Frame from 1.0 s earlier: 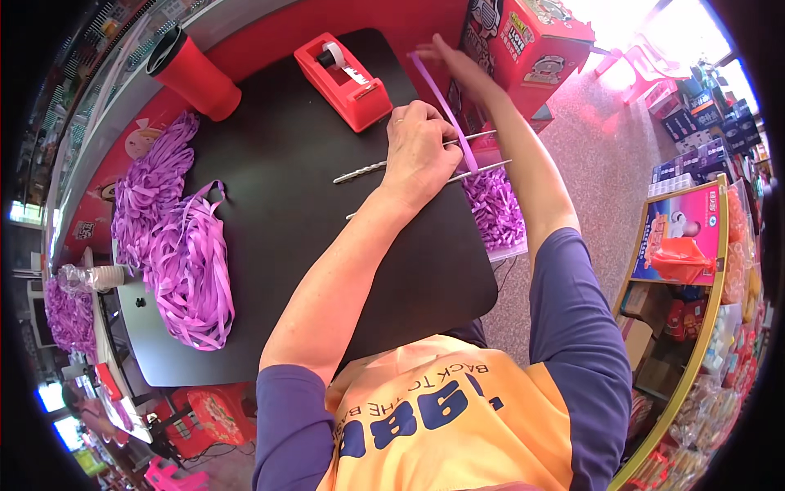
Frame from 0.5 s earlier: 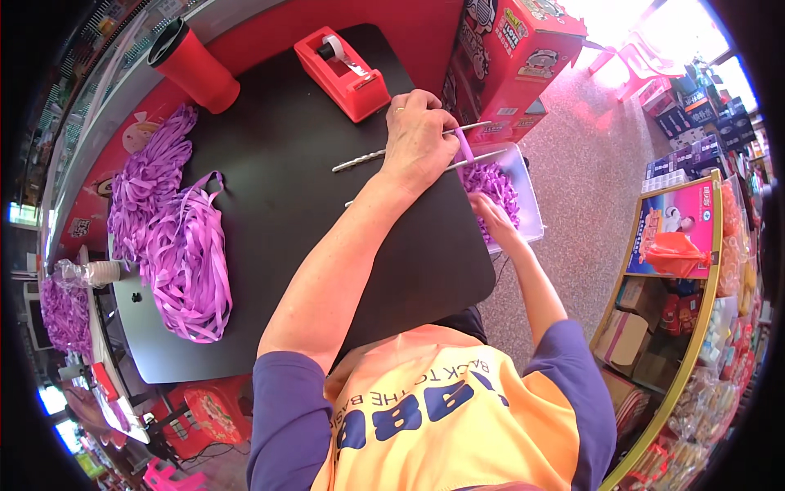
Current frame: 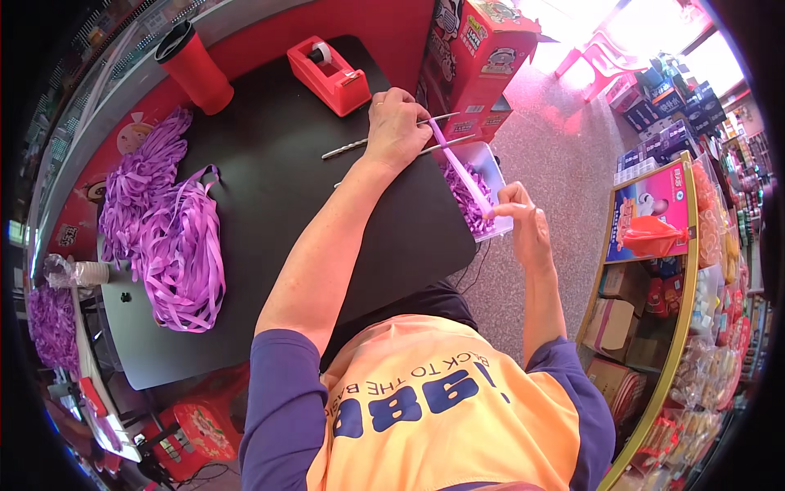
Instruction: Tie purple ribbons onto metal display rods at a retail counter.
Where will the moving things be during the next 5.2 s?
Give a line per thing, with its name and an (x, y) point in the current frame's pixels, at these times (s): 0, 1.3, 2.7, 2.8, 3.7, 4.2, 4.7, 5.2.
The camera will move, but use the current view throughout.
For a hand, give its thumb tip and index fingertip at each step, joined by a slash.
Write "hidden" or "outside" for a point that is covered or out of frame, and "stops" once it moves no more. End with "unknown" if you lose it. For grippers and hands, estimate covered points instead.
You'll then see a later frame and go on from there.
purple ribbon strip: (451, 157) (434, 135) (434, 125) (436, 126) (438, 124) (432, 127) (435, 124) (438, 135)
small piece of clear tape: hidden hidden hidden hidden (350, 50) (357, 67) (386, 83) (475, 132)
left hand: (424, 127)/(426, 118) (419, 129)/(419, 120) (433, 122)/(445, 133) (437, 122)/(459, 124) (432, 125)/(460, 129) (438, 121)/(472, 117) (440, 124)/(464, 124) (476, 146)/(467, 136)
right hand: (533, 207)/(488, 216) (438, 163)/(434, 156) (405, 57)/(403, 54) (370, 46)/(369, 50) (357, 47)/(364, 54) (367, 75)/(373, 83) (387, 67)/(391, 88) (480, 121)/(478, 146)

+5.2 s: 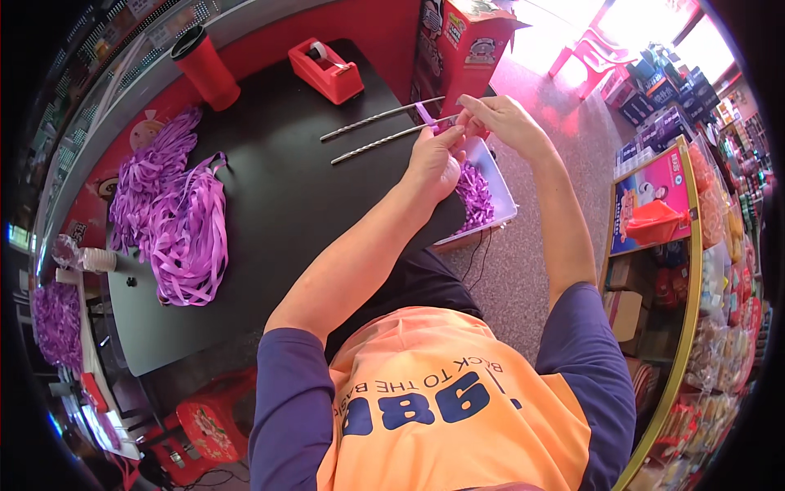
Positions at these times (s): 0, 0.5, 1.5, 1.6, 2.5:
left hand: (461, 125)/(454, 118) (459, 125)/(454, 120) (472, 137)/(448, 115) stops
right hand: (462, 99)/(464, 125) (472, 125)/(464, 124) (425, 110)/(431, 110) (425, 110)/(432, 111) (450, 106)/(441, 111)

